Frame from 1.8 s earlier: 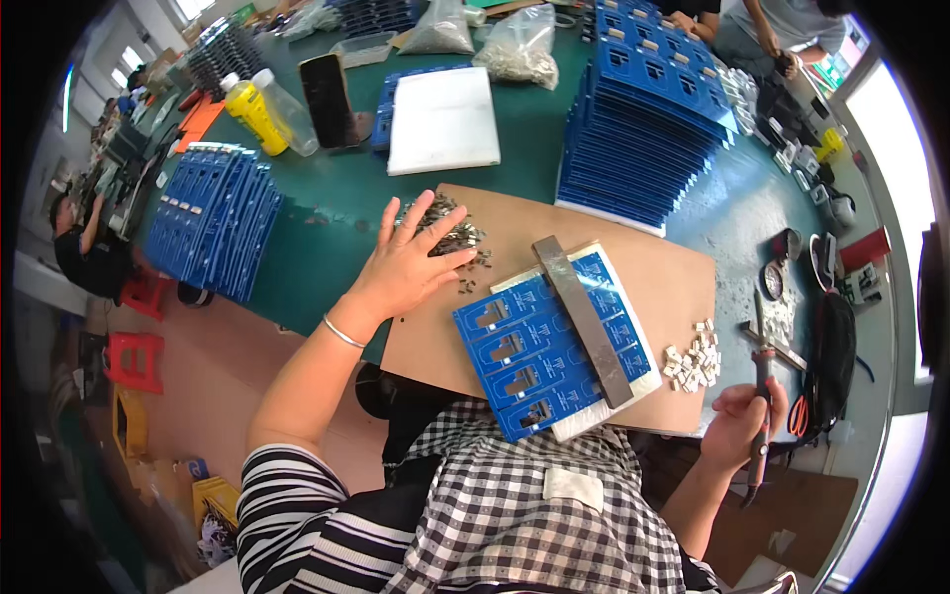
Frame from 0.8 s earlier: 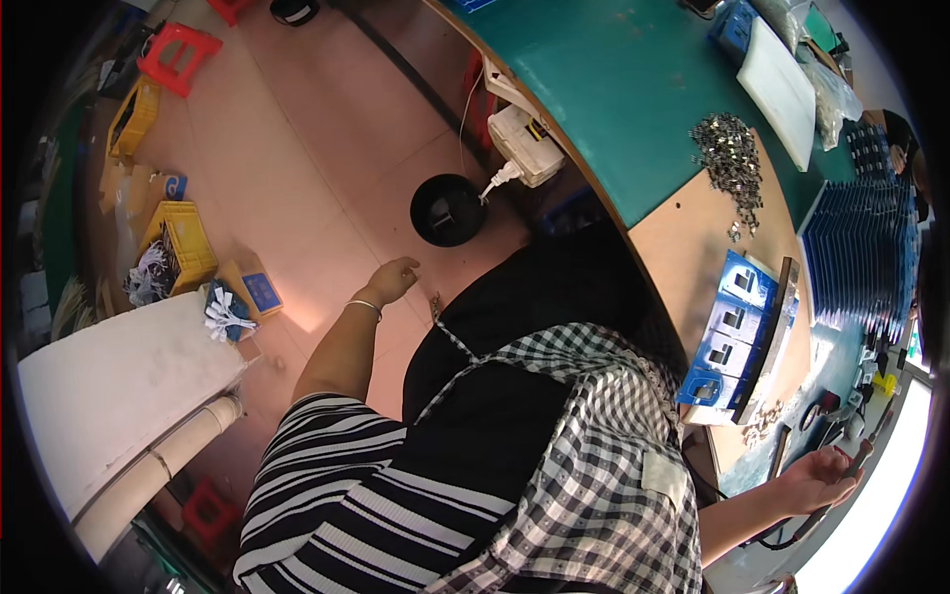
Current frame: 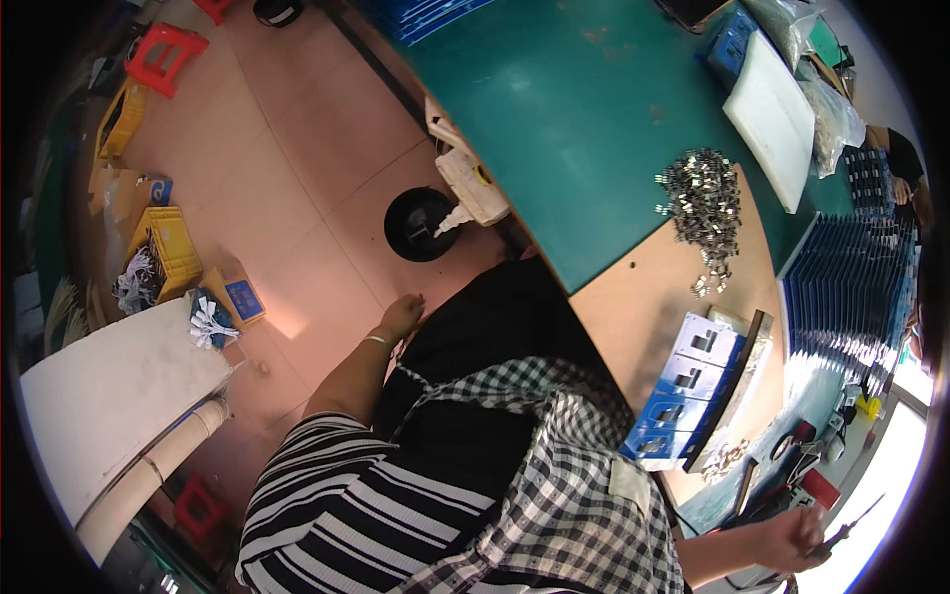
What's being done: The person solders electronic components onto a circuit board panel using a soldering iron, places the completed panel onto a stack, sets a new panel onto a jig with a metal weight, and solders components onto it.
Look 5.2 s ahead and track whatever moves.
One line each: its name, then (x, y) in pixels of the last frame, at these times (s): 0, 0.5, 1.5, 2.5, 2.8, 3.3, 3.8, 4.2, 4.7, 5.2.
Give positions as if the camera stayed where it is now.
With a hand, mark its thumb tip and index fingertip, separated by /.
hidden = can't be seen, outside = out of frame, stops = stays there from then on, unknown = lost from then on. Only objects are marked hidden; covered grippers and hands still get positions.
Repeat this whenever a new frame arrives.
grey and red soldering iron: (833, 541) (754, 586) (732, 593) (735, 586) (734, 582) (764, 568) (731, 564) (675, 527) (820, 544) (713, 511)
thin silver solder wire: hidden hidden hidden hidden hidden hidden hidden (623, 549) (651, 466) (554, 403)
left hand: (425, 308)/(425, 301) (451, 235)/(450, 222) (444, 228)/(441, 222) (445, 234)/(443, 230) (444, 239)/(444, 236) (411, 269)/(419, 263) (409, 364)/(432, 352) (579, 582)/(621, 562) (227, 85)/(244, 78) (292, 181)/(294, 174)
right hand: (819, 556)/(826, 543) (767, 585)/(772, 580) outside/(743, 590) (743, 592)/(746, 583) (743, 588)/(745, 581) (758, 580)/(770, 565) (686, 588)/(716, 569) (610, 538)/(661, 525) (788, 574)/(807, 563) (682, 537)/(698, 533)

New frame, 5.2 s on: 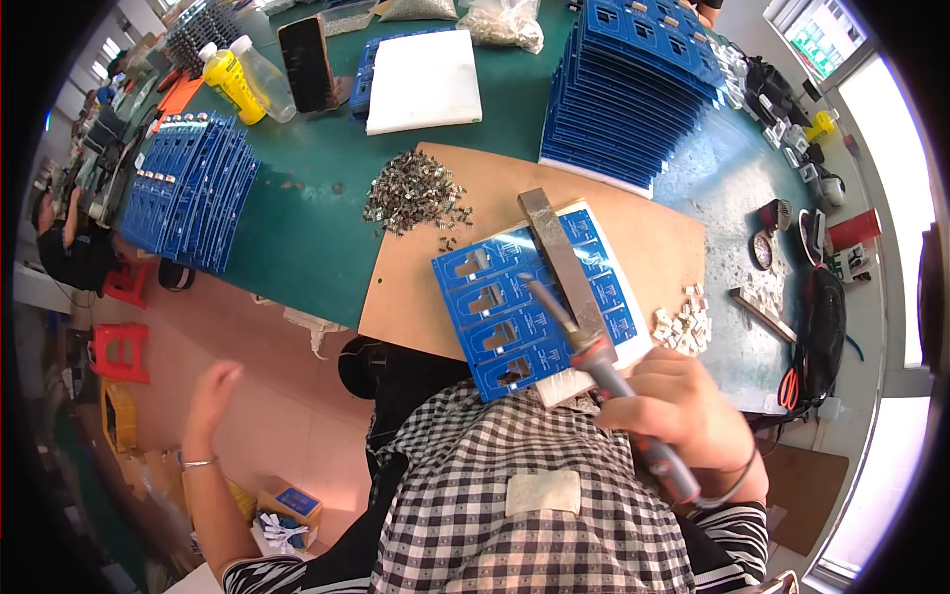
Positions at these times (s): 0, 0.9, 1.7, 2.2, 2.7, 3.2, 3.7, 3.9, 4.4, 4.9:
grey and red soldering iron: (612, 383) (577, 327) (653, 315) (604, 300) (607, 318) (599, 315) (596, 313) (596, 310) (594, 300) (603, 284)
thin silver solder wire: (416, 401) (559, 360) (481, 250) (479, 259) (499, 259) (507, 268) (511, 262) (511, 259) (514, 252) (491, 259)
left hand: (233, 378)/(235, 375) (538, 389)/(547, 364) (457, 262)/(457, 260) (457, 269)/(459, 263) (478, 271)/(475, 271) (485, 281)/(487, 275) (487, 273)/(489, 267) (488, 270)/(490, 265) (493, 259)/(495, 256) (478, 267)/(477, 257)
right hand: (615, 431)/(600, 416) (575, 381)/(569, 359) (650, 332)/(675, 305) (596, 318)/(608, 290) (597, 335)/(608, 308) (587, 331)/(597, 303) (586, 329)/(593, 301) (585, 326)/(592, 297) (585, 314)/(591, 288) (604, 306)/(603, 279)

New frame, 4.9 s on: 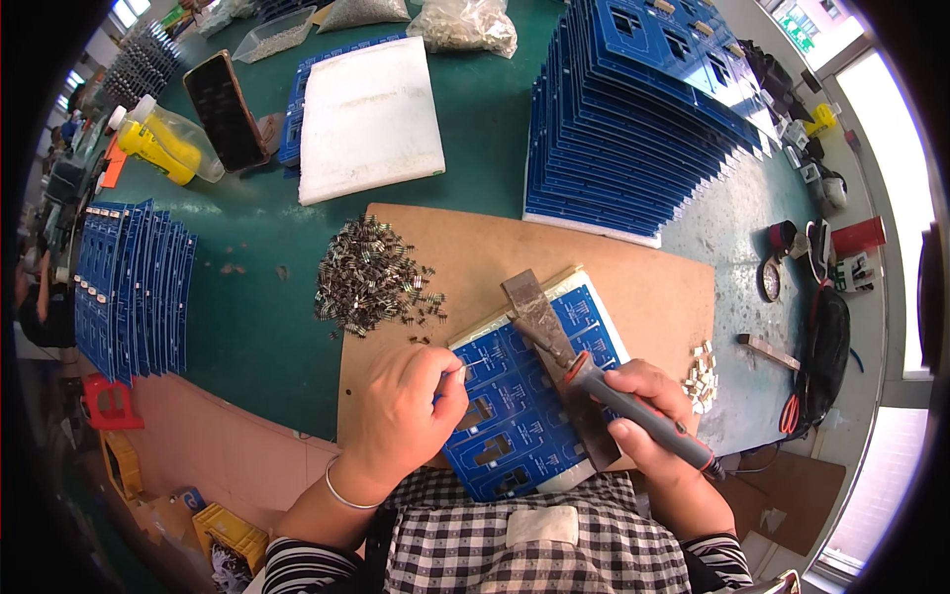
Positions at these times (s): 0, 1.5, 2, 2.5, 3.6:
grey and red soldering iron: (609, 394) (601, 420) (623, 435) (614, 440) (615, 450)
thin silver solder wire: (473, 364) (499, 359) (496, 390) (509, 388) (520, 396)
left hand: (459, 372)/(457, 367) (469, 369)/(476, 368) (472, 393)/(472, 396) (483, 394)/(485, 400) (492, 407)/(496, 406)
right hand: (609, 424)/(608, 384) (601, 440)/(599, 406) (625, 459)/(623, 425) (614, 461)/(614, 430) (619, 471)/(618, 440)

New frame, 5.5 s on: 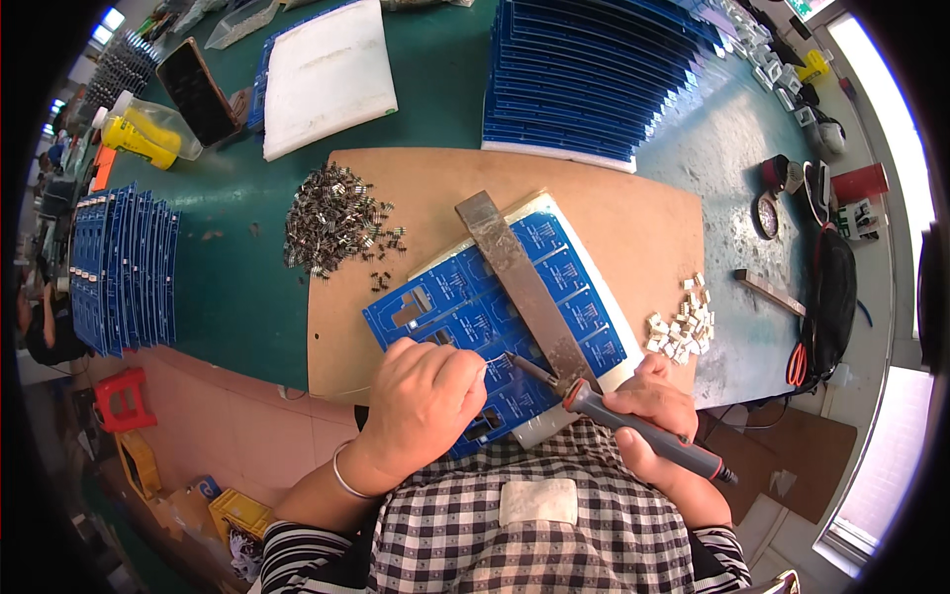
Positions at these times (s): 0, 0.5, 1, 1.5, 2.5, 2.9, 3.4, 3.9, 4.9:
grey and red soldering iron: (606, 411) (605, 418) (607, 415) (607, 418) (607, 431) (607, 435) (627, 451) (620, 450) (630, 460)
thin silver solder wire: (494, 359) (499, 364) (498, 363) (503, 367) (501, 375) (507, 380) (517, 397) (523, 396) (524, 404)
left hand: (466, 368)/(469, 369) (475, 378)/(480, 376) (476, 377)/(482, 373) (485, 380)/(487, 375) (479, 385)/(482, 385) (489, 390)/(494, 386) (498, 403)/(503, 401) (509, 406)/(512, 402) (492, 420)/(511, 408)
right hand: (611, 434)/(609, 402) (610, 442)/(607, 408) (611, 435)/(607, 403) (611, 438)/(606, 409) (609, 450)/(607, 421) (607, 457)/(605, 427) (625, 466)/(625, 438) (619, 468)/(617, 440) (631, 477)/(628, 449)

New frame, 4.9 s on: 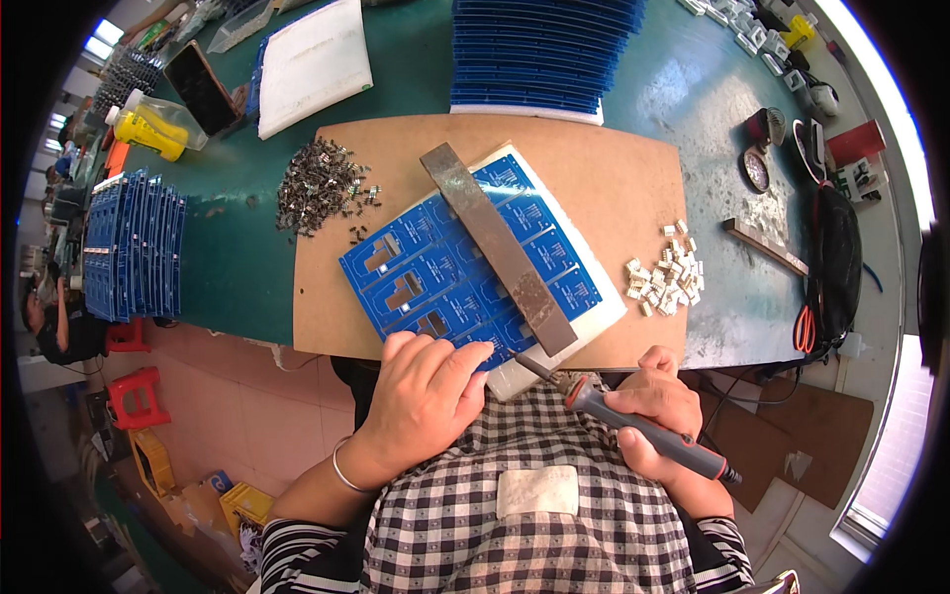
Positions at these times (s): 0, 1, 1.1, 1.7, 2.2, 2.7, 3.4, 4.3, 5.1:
grey and red soldering iron: (612, 411) (600, 411) (600, 413) (619, 408) (576, 372) (628, 424) (609, 417) (616, 411) (605, 405)
thin silver solder wire: (497, 352) (500, 361) (500, 361) (494, 384) (532, 392) (480, 384) (487, 373) (496, 368) (487, 355)
left hand: (467, 370)/(482, 354) (486, 370)/(485, 366) (487, 370)/(487, 366) (476, 387)/(479, 384) (504, 411)/(505, 408) (453, 389)/(453, 391) (459, 384)/(460, 385) (470, 390)/(470, 391) (466, 374)/(469, 365)
right hand: (612, 430)/(609, 400) (601, 432)/(600, 404) (600, 434)/(598, 405) (607, 447)/(606, 408) (540, 415)/(553, 402) (638, 448)/(629, 408) (612, 434)/(604, 401) (617, 430)/(612, 396) (610, 424)/(601, 391)

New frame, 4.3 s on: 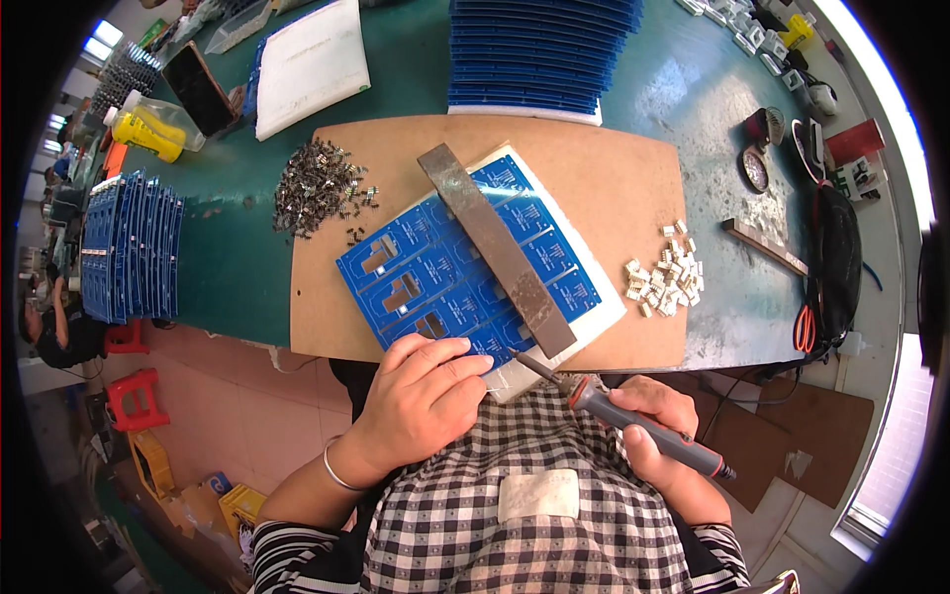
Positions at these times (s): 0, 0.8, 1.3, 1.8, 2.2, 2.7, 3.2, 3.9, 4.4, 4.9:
grey and red soldering iron: (616, 413) (605, 407) (605, 403) (603, 403) (601, 397) (605, 400) (659, 346) (654, 210) (633, 226) (624, 228)
thin silver solder wire: (494, 370) (486, 357) (490, 359) (496, 368) (498, 370) (498, 371) (492, 375) (505, 231) (500, 196) (507, 189)
left hand: (468, 392)/(468, 393) (465, 376)/(467, 367) (466, 373)/(470, 365) (469, 384)/(475, 377) (472, 385)/(474, 380) (470, 386)/(474, 380) (465, 388)/(468, 386) (483, 241)/(482, 227) (470, 211)/(470, 207) (475, 205)/(474, 203)
right hand: (617, 432)/(611, 398) (609, 425)/(601, 392) (608, 423)/(602, 389) (604, 422)/(599, 389) (602, 417)/(597, 382) (602, 417)/(600, 384) (656, 405)/(660, 347) (636, 247)/(643, 225) (646, 236)/(627, 220) (630, 243)/(611, 217)

